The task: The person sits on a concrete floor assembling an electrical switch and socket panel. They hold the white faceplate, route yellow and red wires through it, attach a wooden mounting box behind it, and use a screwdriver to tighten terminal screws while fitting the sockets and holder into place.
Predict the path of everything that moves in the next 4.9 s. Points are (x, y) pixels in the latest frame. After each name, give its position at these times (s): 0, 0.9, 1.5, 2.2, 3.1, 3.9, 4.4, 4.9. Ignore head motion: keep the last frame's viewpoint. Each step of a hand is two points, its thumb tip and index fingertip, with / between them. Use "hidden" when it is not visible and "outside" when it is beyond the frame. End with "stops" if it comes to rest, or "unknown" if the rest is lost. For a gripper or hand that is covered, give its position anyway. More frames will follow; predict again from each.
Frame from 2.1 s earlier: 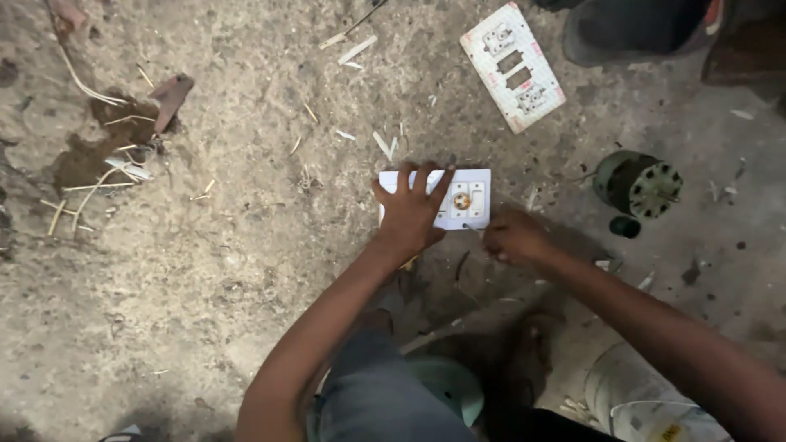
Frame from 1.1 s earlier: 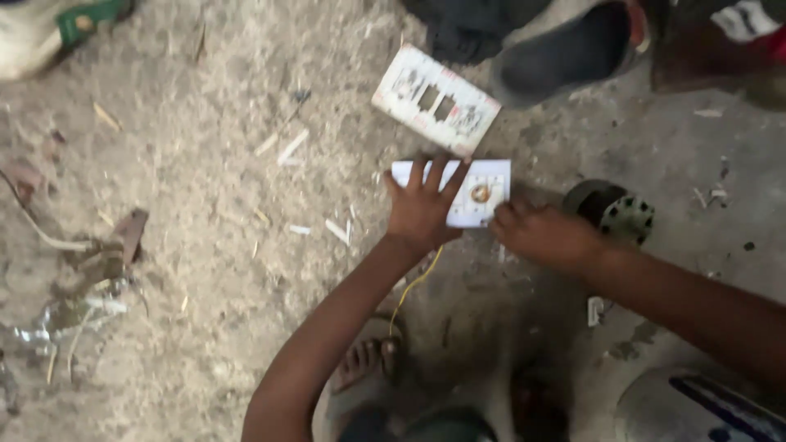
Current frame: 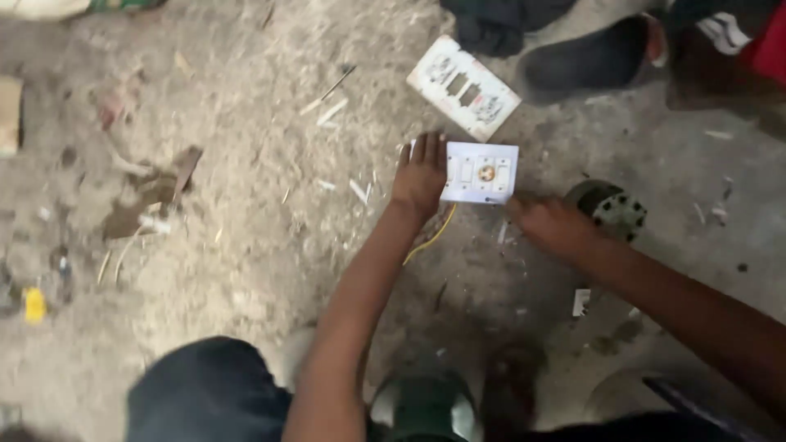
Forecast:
white switch and socket panel on wooden box with wires: (461, 172) (451, 175) (451, 173) (446, 178) (453, 180) (457, 185) (455, 187) (462, 186)
screwdriver with amber handle: (506, 204) (486, 206) (488, 208) (485, 211) (494, 214) (500, 218) (488, 218) (493, 215)
left hand: (432, 185)/(441, 142) (449, 186)/(469, 155) (442, 183)/(467, 152) (438, 189)/(465, 159) (443, 193)/(469, 161) (450, 191)/(474, 168) (449, 192)/(473, 167) (450, 195)/(482, 170)
right hand: (517, 225)/(510, 215) (501, 217)/(499, 213) (503, 223)/(497, 213) (498, 226)/(492, 218) (499, 223)/(500, 222) (502, 226)/(510, 227) (504, 233)/(505, 227) (504, 235)/(508, 233)

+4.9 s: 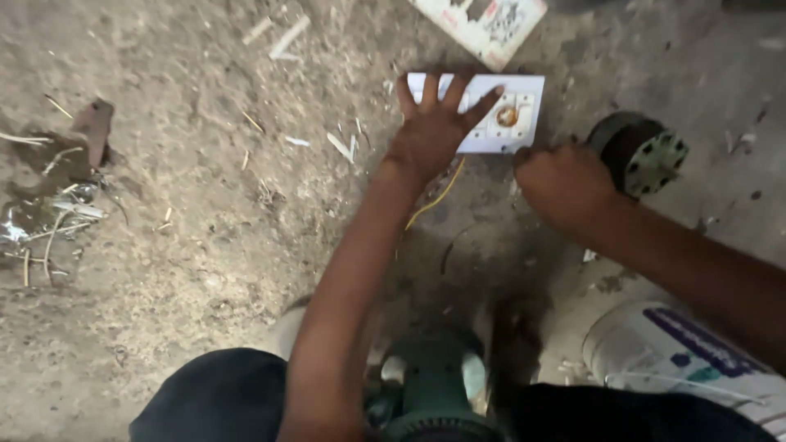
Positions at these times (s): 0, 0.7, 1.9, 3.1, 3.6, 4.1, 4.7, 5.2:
white switch and socket panel on wooden box with wires: (473, 113) (478, 113) (482, 112) (480, 116) (473, 124) (496, 159) (298, 139) (230, 124)
screwdriver with amber handle: (517, 152) (523, 162) hidden hidden (564, 243) (555, 312) (562, 315) (562, 315)
left hand: (456, 126)/(501, 88) (469, 153)/(505, 93) (477, 126)/(506, 86) (474, 131)/(497, 77) (431, 174)/(425, 108) (449, 196)/(448, 128) (287, 217)/(236, 157) (222, 214)/(179, 172)
right hand: (533, 180)/(536, 175) (559, 188)/(552, 173) (551, 172)/(558, 156) (567, 184)/(563, 168) (568, 263)/(571, 235) (550, 319)/(552, 297) (519, 258)/(549, 210) (469, 220)/(486, 171)

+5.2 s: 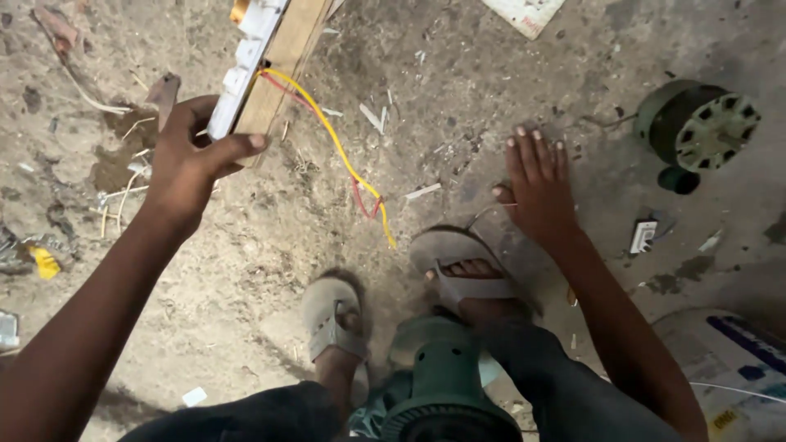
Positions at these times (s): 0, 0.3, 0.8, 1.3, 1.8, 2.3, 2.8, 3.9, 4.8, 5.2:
white switch and socket panel on wooden box with wires: (268, 64) (278, 76) (307, 102) (323, 118) (293, 146) (312, 141) (471, 152) (580, 168) (579, 173) (577, 175)
left hand: (254, 145)/(222, 108) (264, 155)/(225, 112) (287, 176)/(235, 107) (297, 186)/(250, 125) (267, 208)/(227, 138) (283, 205)/(249, 130) (401, 194)/(421, 106) (532, 156)/(525, 126) stops
right hand: (494, 188)/(516, 139) (541, 146)/(527, 125) (522, 146)/(518, 135) (497, 152)/(500, 134) (486, 152)/(485, 142) (528, 149)/(534, 132) (609, 180)/(605, 174) (601, 152)/(602, 147) (568, 142)/(568, 137) (570, 135)/(563, 135)

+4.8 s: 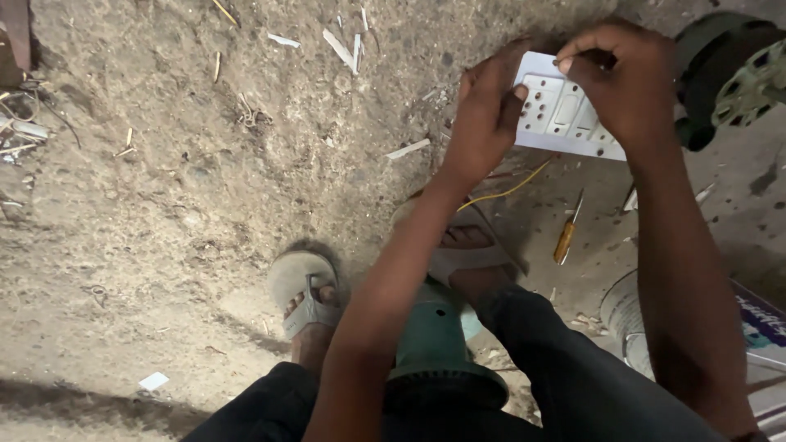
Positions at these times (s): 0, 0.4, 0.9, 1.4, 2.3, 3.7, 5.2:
right hand: (567, 67)/(568, 61) (576, 61)/(568, 60) (579, 72)/(581, 65) (583, 72)/(572, 61) (570, 79)/(573, 67) (575, 64)/(590, 70) (584, 67)/(578, 61)

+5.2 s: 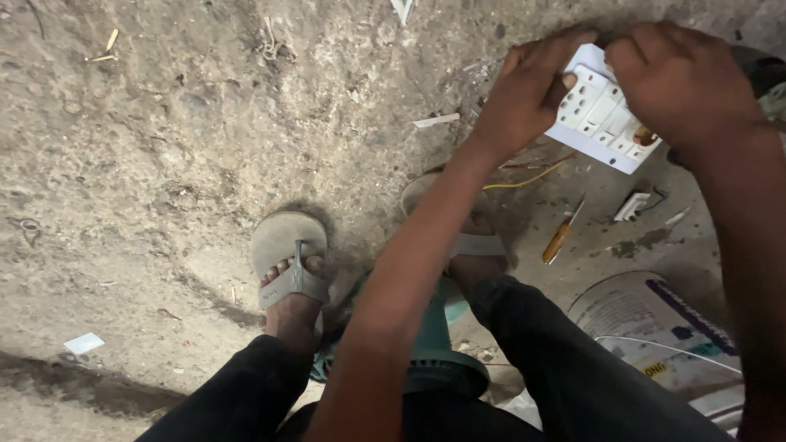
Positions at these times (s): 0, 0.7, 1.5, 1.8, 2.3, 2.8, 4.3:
white switch and socket panel on wooden box with wires: (608, 114) (613, 110) (624, 116) (629, 111) (621, 112) (621, 113) (602, 111)
left hand: (573, 77)/(591, 28) (564, 144)/(587, 37) (554, 129)/(598, 54) (552, 123)/(598, 53) (548, 124)/(594, 56) (580, 151)/(601, 47) (569, 123)/(584, 45)
right hand: (634, 72)/(635, 65) (625, 63)/(627, 65) (625, 76)/(634, 73) (623, 72)/(631, 67) (622, 68)/(627, 63) (615, 75)/(620, 68) (630, 73)/(624, 59)

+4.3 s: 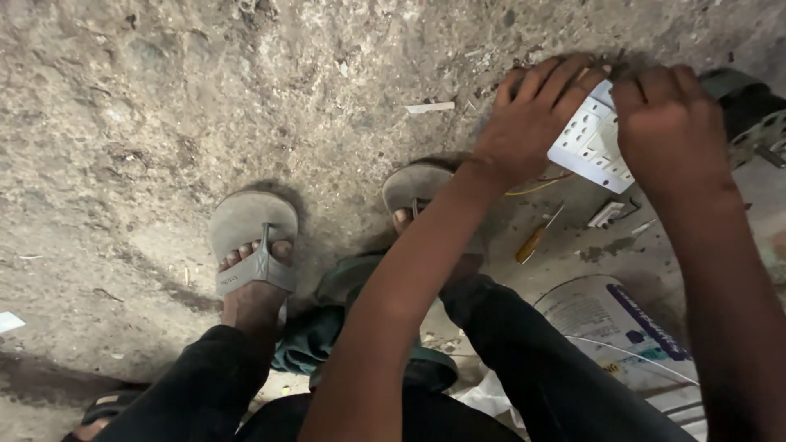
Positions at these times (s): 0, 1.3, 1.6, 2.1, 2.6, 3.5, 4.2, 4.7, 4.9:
white switch and socket panel on wooden box with wires: (602, 139) (630, 68) (637, 76) (609, 77) (605, 75) (601, 69) (574, 66) (586, 27) (592, 12)
left hand: (565, 144)/(596, 70) (585, 215)/(558, 159) (606, 111)/(687, 86) (589, 123)/(664, 81) (579, 118)/(655, 83) (574, 137)/(645, 91) (594, 104)/(623, 84) (583, 75)/(667, 21) (566, 62)/(669, 18)
right hand: (635, 106)/(631, 91) (636, 182)/(634, 180) (629, 180)/(639, 171) (595, 165)/(609, 157) (594, 159)/(604, 152) (577, 152)/(591, 153) (564, 169)/(566, 160) (549, 115)/(556, 108) (560, 95)/(561, 98)

